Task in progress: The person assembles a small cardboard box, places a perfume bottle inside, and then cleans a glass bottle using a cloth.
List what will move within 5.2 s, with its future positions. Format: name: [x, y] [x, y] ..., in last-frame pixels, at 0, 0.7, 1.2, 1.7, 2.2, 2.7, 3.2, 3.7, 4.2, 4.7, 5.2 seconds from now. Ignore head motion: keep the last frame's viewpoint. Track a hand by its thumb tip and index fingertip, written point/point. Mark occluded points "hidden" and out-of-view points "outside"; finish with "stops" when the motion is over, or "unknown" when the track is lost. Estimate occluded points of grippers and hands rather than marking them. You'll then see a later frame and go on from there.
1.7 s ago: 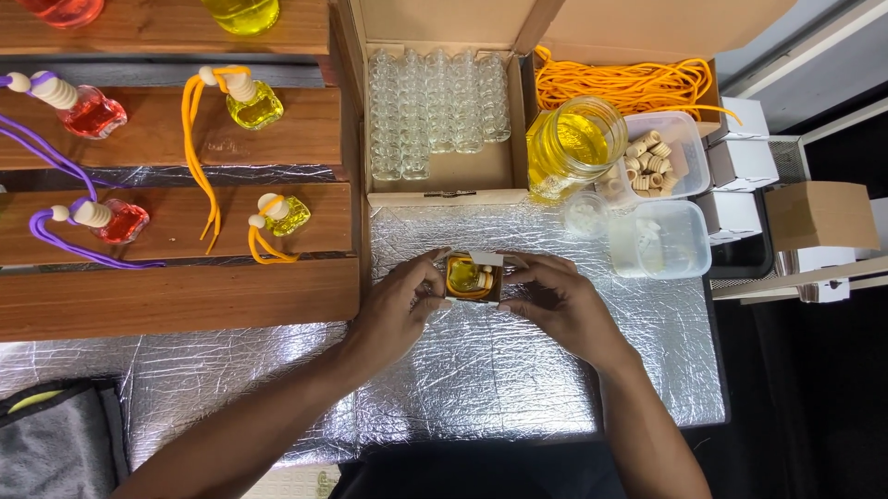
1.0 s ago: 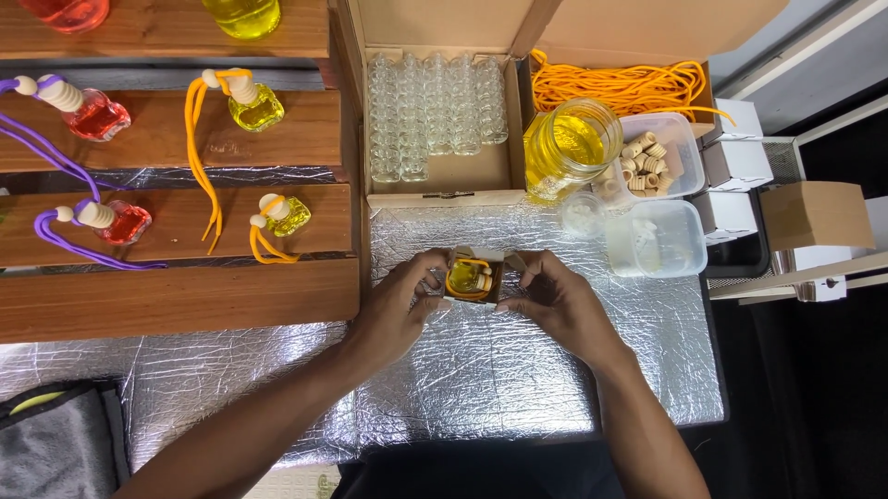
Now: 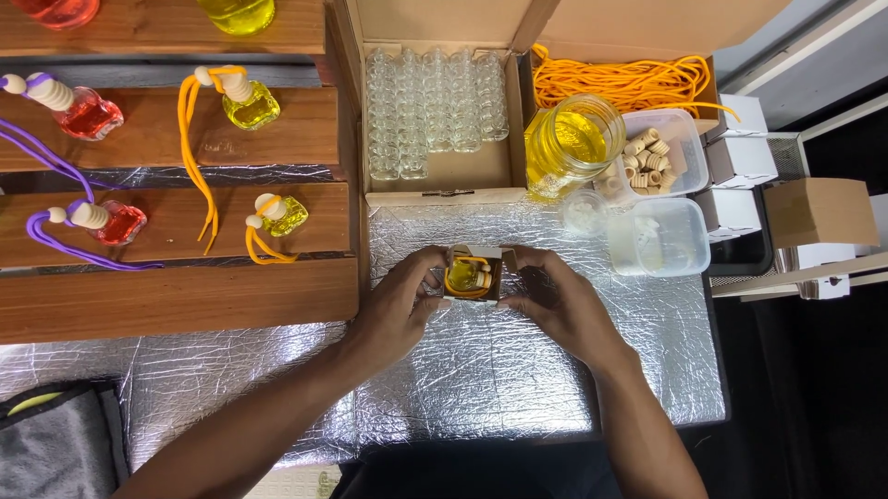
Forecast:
small white cardboard box: [473, 276] [472, 277] [472, 277] [473, 279] [471, 276] [470, 275] [470, 274] [470, 273] [470, 277] [466, 304] [479, 303]
left hand: [444, 302]/[447, 265] [444, 300]/[449, 266] [442, 300]/[448, 269] [447, 301]/[445, 278] [448, 303]/[440, 287] [449, 302]/[441, 288] [447, 301]/[441, 287] [449, 301]/[441, 285] [442, 298]/[445, 282] [431, 287]/[455, 272] [460, 337]/[453, 282]
right hand: [502, 302]/[510, 260] [496, 307]/[494, 273] [500, 307]/[488, 277] [487, 310]/[477, 280] [483, 297]/[473, 279] [484, 298]/[476, 287] [483, 293]/[474, 279] [484, 297]/[472, 287] [476, 319]/[463, 285] [464, 338]/[454, 296] [469, 347]/[510, 273]

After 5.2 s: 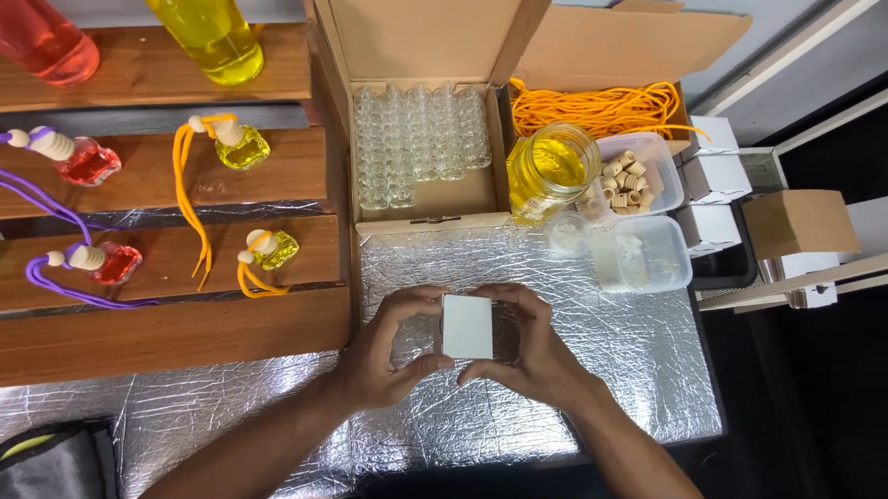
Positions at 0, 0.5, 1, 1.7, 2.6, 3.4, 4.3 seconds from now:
small white cardboard box: [468, 327] [471, 327] [464, 326] [467, 347] [468, 342] [470, 343] [471, 329]
left hand: [450, 362]/[441, 308] [447, 359]/[450, 341] [440, 327]/[440, 272] [450, 351]/[461, 319] [446, 341]/[453, 320] [450, 348]/[463, 312] [449, 348]/[459, 301]
right hand: [459, 372]/[496, 297] [468, 382]/[502, 297] [466, 372]/[494, 299] [482, 329]/[481, 331] [484, 320]/[477, 318] [478, 326]/[467, 309] [476, 325]/[486, 281]

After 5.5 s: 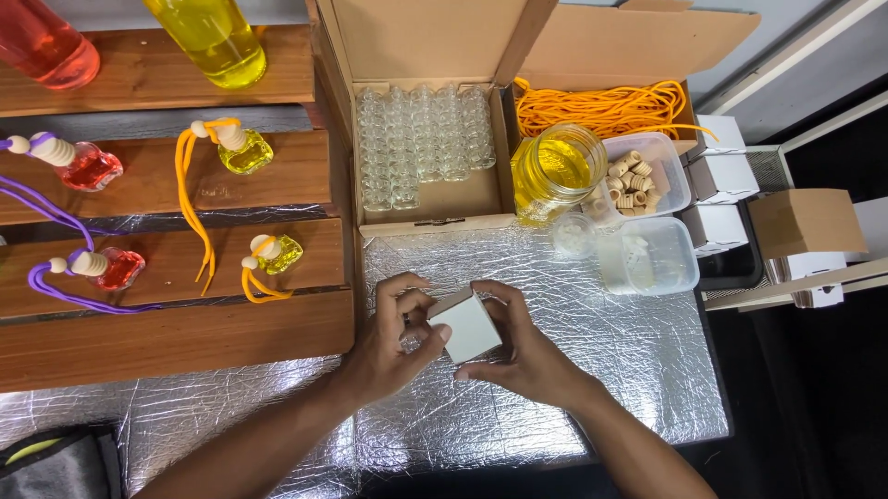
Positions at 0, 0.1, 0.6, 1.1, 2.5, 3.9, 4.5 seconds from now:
small white cardboard box: [465, 327] [465, 327] [468, 307] [472, 314] [715, 230] [757, 220] [752, 218]
left hand: [443, 335]/[428, 284] [445, 332]/[433, 283] [443, 334]/[452, 294] [447, 339]/[454, 298] [458, 361]/[476, 348] [450, 354]/[478, 342] [449, 353]/[479, 341]
right hand: [458, 376]/[471, 286] [457, 374]/[478, 284] [503, 313]/[480, 297] [494, 319]/[476, 293] [673, 262]/[733, 247] [728, 229]/[763, 231] [720, 228]/[758, 227]

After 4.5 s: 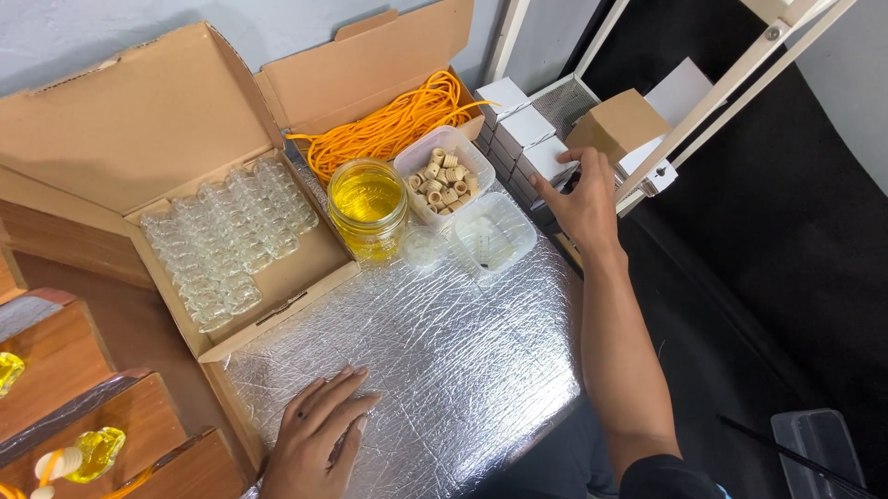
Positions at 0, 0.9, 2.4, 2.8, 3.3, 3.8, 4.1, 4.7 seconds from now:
right hand: [534, 180]/[561, 164] [525, 182]/[571, 155] [525, 186]/[567, 155] [525, 186]/[568, 153] [525, 185]/[569, 154] [567, 147]/[592, 134] [609, 161]/[595, 156] [390, 319]/[384, 316]

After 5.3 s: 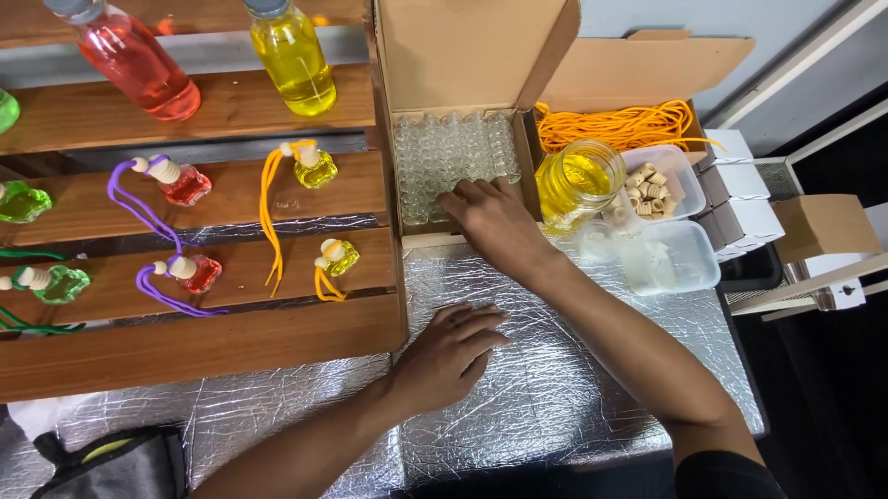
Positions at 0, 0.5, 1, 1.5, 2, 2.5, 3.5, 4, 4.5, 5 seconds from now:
small empty clear glass bottle: [440, 211] [445, 205] [495, 282] [489, 319] [489, 322] [493, 316] [500, 288] stops
dark gray cloth with yellow-green underside: [118, 464] [118, 464] [118, 464] [118, 464] [118, 464] [118, 464] [118, 464] [118, 464] [217, 450] [303, 438]
left hand: [489, 354]/[509, 341] [491, 355]/[510, 342] [477, 319]/[470, 285] [480, 327]/[479, 307] [482, 325]/[483, 313] [483, 326]/[480, 310] [488, 328]/[493, 321] [470, 383]/[495, 383] unknown
right hand: [474, 218]/[442, 202] [458, 216]/[450, 212] [516, 288]/[504, 271] [513, 337]/[491, 300] [509, 335]/[489, 308] [513, 330]/[494, 304] [503, 311]/[511, 276] [491, 305]/[510, 278] stops

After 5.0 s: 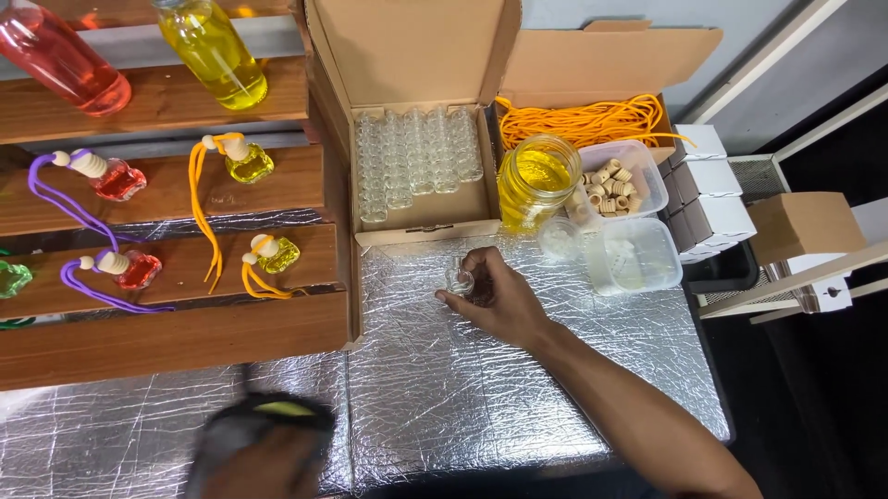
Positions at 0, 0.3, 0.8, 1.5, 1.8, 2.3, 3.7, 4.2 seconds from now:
small empty clear glass bottle: [461, 281] [474, 273] [478, 287] [482, 264] [467, 270] [465, 284] [442, 289] [432, 298]
dark gray cloth with yellow-green underside: [264, 437] [421, 380] [450, 348] [458, 334] [454, 337] [466, 338] [466, 322] [459, 315]
left hand: [317, 470]/[319, 436] [450, 446]/[468, 428] [448, 315]/[444, 293] [438, 318]/[417, 319] [445, 296]/[432, 280] [435, 291]/[427, 304] [446, 315]/[449, 311] [436, 318]/[447, 313]
right hand: [444, 302]/[462, 273] [454, 293]/[478, 266] [464, 304]/[480, 272] [472, 275]/[475, 243] [458, 287]/[469, 251] [468, 279]/[458, 266] [457, 302]/[456, 285] [447, 300]/[438, 284]

